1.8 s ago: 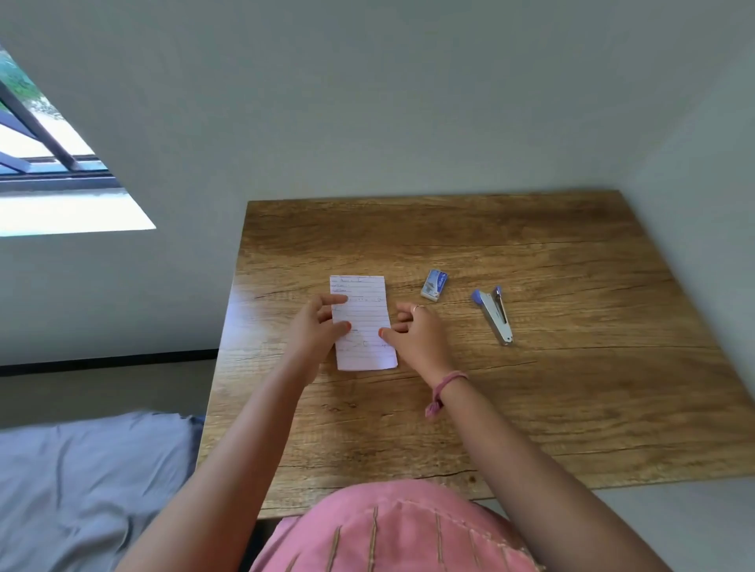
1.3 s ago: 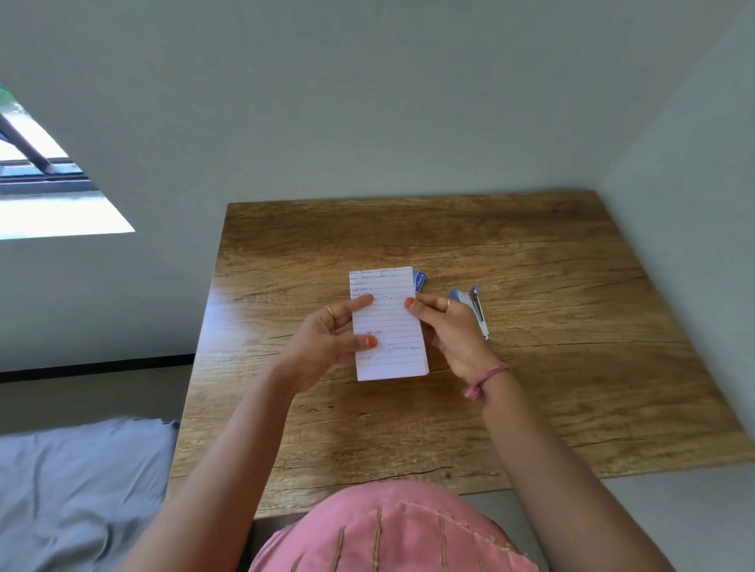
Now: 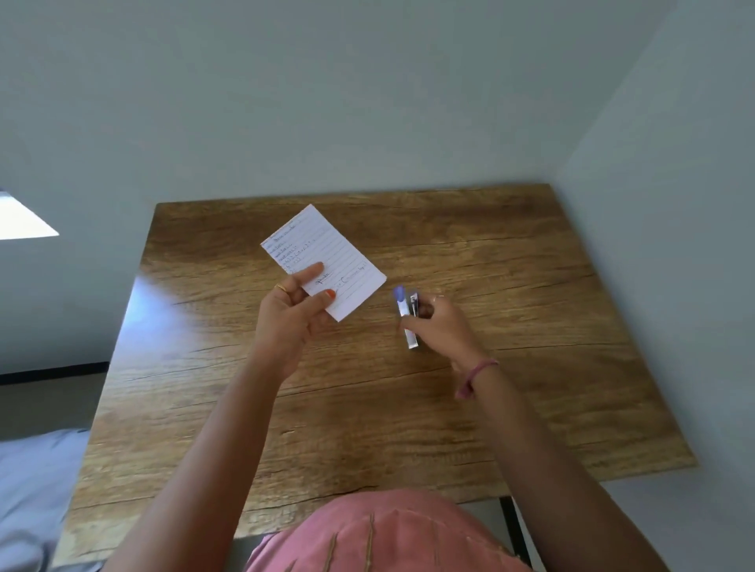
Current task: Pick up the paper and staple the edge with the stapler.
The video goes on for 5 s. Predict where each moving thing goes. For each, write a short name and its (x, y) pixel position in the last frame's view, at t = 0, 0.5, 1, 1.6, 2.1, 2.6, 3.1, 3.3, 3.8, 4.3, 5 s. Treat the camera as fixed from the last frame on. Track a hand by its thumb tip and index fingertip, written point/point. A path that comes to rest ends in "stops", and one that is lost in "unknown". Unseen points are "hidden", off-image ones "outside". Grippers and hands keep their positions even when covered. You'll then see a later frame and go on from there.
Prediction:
lined handwritten paper: (323, 262) (358, 241) (365, 245) (371, 229) (365, 218) (368, 229) (361, 229) (363, 229) (361, 236) (362, 236) (346, 242)
white and blue stapler: (408, 317) (416, 311) (398, 318) (397, 313) (385, 313) (381, 323) (389, 311) (393, 309) (388, 314) (387, 322) (402, 319)
left hand: (333, 294)/(326, 267) (365, 275)/(356, 245) (372, 284)/(359, 243) (356, 268)/(334, 251) (401, 285)/(401, 273) (393, 299)/(399, 287) (358, 263)/(377, 260) (356, 262)/(374, 258) (367, 264)/(381, 257) (403, 295)/(396, 276) (354, 270)/(361, 263)
right hand: (403, 318)/(402, 312) (417, 281)/(388, 294) (390, 288)/(373, 292) (391, 284)/(375, 281) (379, 283)/(365, 278) (374, 290)/(363, 289) (391, 281)/(373, 278) (397, 278)/(378, 276) (391, 281)/(377, 279) (384, 289)/(373, 285) (390, 299)/(393, 289)

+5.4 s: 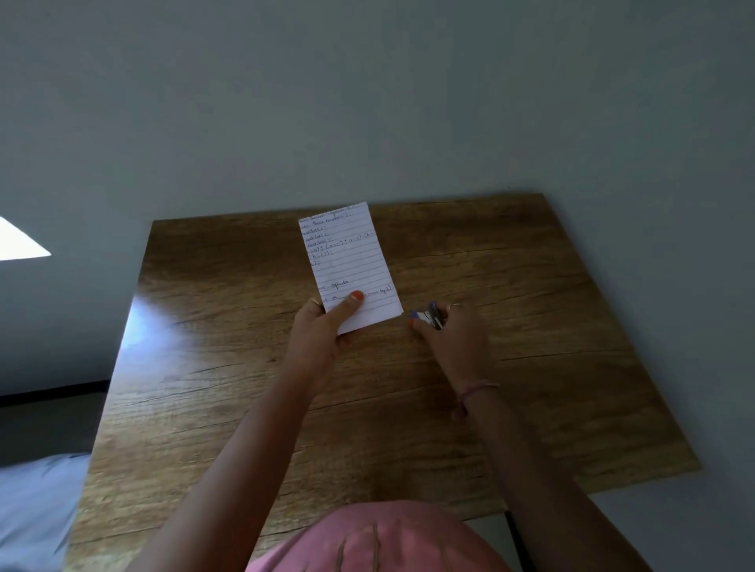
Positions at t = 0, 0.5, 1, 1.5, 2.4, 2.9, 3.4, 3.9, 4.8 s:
lined handwritten paper: (350, 268) (388, 281) (406, 329) (410, 328) (400, 330) (405, 342) (395, 339) (395, 338) (370, 312)
white and blue stapler: (429, 320) (453, 343) (453, 343) (453, 343) (453, 343) (453, 343) (453, 343) (453, 343) (435, 320)
left hand: (359, 295)/(356, 283) (385, 311)/(383, 297) (369, 306)/(383, 296) (372, 304)/(378, 289) (382, 298)/(381, 311) (388, 305)/(387, 317) (377, 304)/(382, 315) (371, 290)/(375, 309) (358, 314)/(365, 292)
right hand: (412, 316)/(435, 304) (410, 279)/(406, 277) (421, 308)/(413, 299) (436, 308)/(424, 315) (443, 283)/(415, 290) (391, 304)/(392, 305) (421, 322)/(417, 318) (417, 318)/(414, 317) (415, 337)/(431, 305)

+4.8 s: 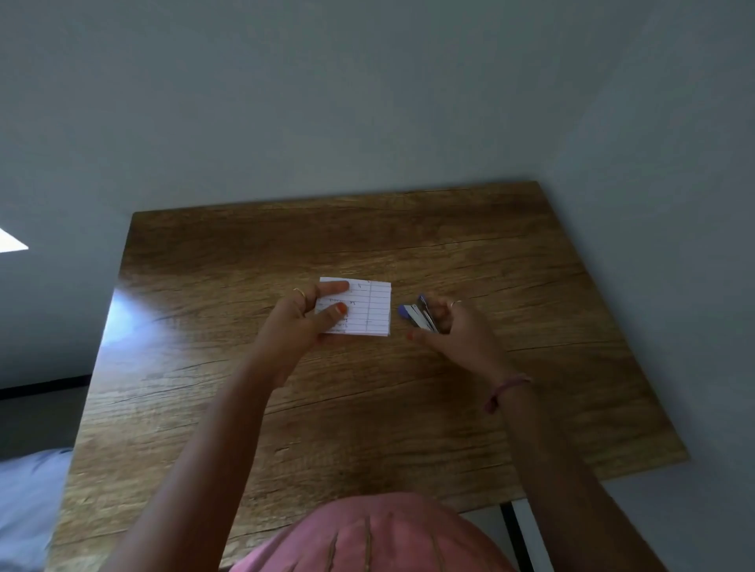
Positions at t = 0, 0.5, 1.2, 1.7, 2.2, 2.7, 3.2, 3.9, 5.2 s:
lined handwritten paper: (356, 307) (358, 298) (371, 285) (381, 298) (379, 294) (390, 303) (387, 301) (388, 276) (392, 304)
white and blue stapler: (421, 317) (425, 331) (428, 336) (438, 336) (433, 344) (434, 340) (429, 341) (423, 335) (452, 366)
left hand: (345, 309)/(351, 287) (361, 313)/(365, 288) (371, 301)/(376, 269) (383, 316)/(389, 282) (389, 309)/(391, 281) (398, 323)/(407, 285) (399, 302)/(370, 226) (417, 308)/(414, 289) (371, 312)/(328, 265)
right hand: (404, 331)/(422, 298) (429, 323)/(411, 320) (428, 303)/(395, 317) (438, 303)/(406, 315) (426, 313)/(400, 329) (426, 312)/(403, 326) (417, 318)/(397, 322) (398, 298)/(387, 302) (405, 337)/(408, 322)

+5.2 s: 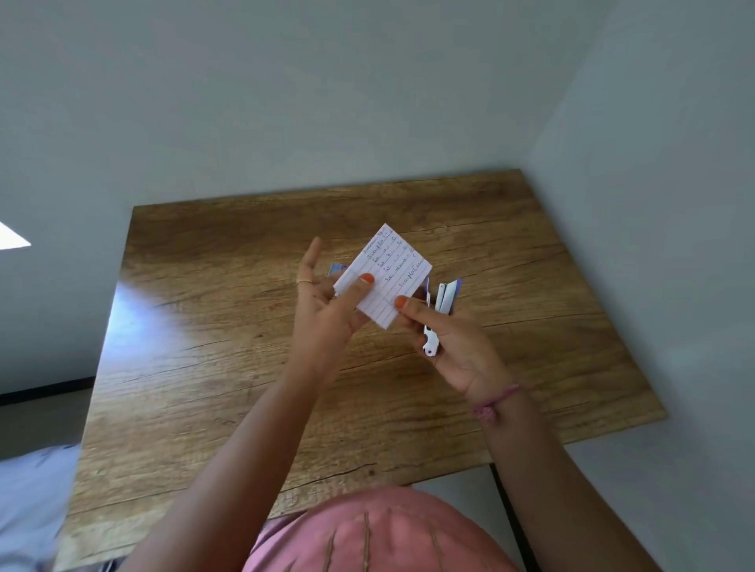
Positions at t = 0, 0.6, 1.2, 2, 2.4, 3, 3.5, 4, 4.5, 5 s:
lined handwritten paper: (383, 275) (373, 266) (392, 272) (387, 270) (382, 270) (387, 275) (370, 276) (304, 256) (280, 276) (289, 278)
white and blue stapler: (438, 315) (426, 315) (415, 317) (409, 321) (403, 322) (409, 319) (403, 311) (403, 298) (394, 270) (384, 265)
left hand: (364, 282)/(323, 242) (378, 293)/(372, 264) (389, 298)/(389, 268) (424, 299)/(418, 292) (411, 295)/(408, 285) (365, 265)/(374, 267) (333, 283)/(335, 277) (279, 286)/(277, 280) (259, 297)/(256, 297) (268, 293)/(260, 296)
right hand: (396, 302)/(399, 293) (421, 272)/(391, 280) (412, 281)/(388, 292) (398, 283)/(382, 293) (390, 283)/(376, 293) (394, 289)/(385, 298) (397, 287)/(378, 297) (394, 302)/(402, 282) (388, 276)/(408, 250) (380, 267)/(400, 241)

